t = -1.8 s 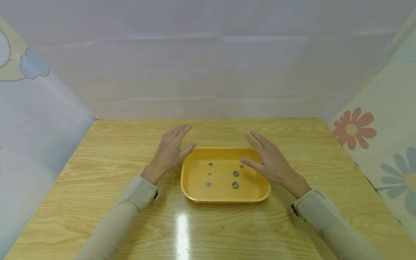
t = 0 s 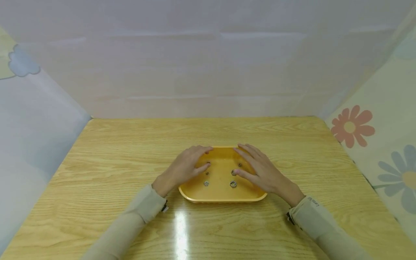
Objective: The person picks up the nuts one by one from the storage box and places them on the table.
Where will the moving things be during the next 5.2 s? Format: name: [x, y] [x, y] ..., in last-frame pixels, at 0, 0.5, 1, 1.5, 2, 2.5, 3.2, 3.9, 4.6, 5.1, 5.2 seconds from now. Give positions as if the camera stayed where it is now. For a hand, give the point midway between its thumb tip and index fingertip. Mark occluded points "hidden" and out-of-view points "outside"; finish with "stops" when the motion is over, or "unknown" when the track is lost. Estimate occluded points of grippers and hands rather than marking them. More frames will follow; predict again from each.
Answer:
left hand: [216, 157] [216, 161] [215, 164] [214, 165] [213, 166] [211, 167] [211, 171] [210, 172] [211, 171] [214, 170] [214, 169]

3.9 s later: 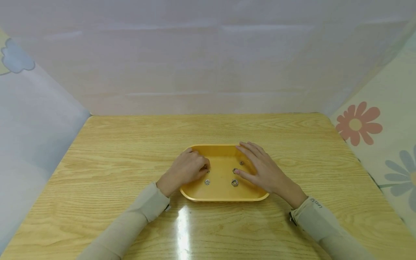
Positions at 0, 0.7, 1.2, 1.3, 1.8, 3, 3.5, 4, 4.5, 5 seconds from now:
small metal nut: hidden hidden [211, 166] [212, 165] [209, 162] [184, 149] [176, 148] [167, 148] [160, 148] hidden
left hand: [212, 171] [213, 170] [216, 168] [216, 168] [213, 164] [190, 151] [181, 149] [172, 150] [163, 150] [158, 152]

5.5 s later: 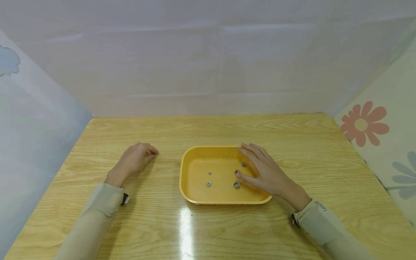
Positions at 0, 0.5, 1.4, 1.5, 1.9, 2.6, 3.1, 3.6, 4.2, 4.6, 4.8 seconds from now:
left hand: [159, 156] [158, 157] [157, 156] [157, 156] [159, 154] [168, 151] [174, 151] [181, 152] [191, 155] [197, 158] [200, 159]

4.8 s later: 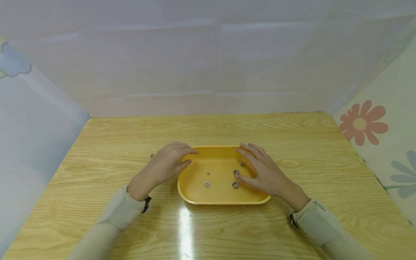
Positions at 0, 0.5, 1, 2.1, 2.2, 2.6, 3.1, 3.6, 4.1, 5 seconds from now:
left hand: [199, 159] [205, 163] [209, 166] [213, 175] [212, 176] [212, 176] [211, 177] [207, 177] [210, 176] [214, 173]

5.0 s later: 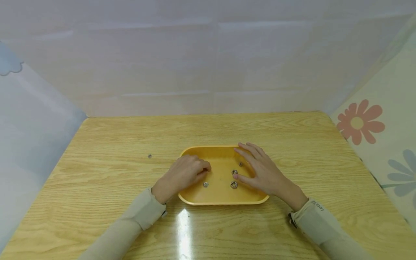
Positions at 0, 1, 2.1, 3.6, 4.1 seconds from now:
tiny metal nut: hidden hidden [207, 170] [182, 153] [170, 150]
left hand: [213, 173] [212, 175] [211, 172] [187, 155] [175, 152]

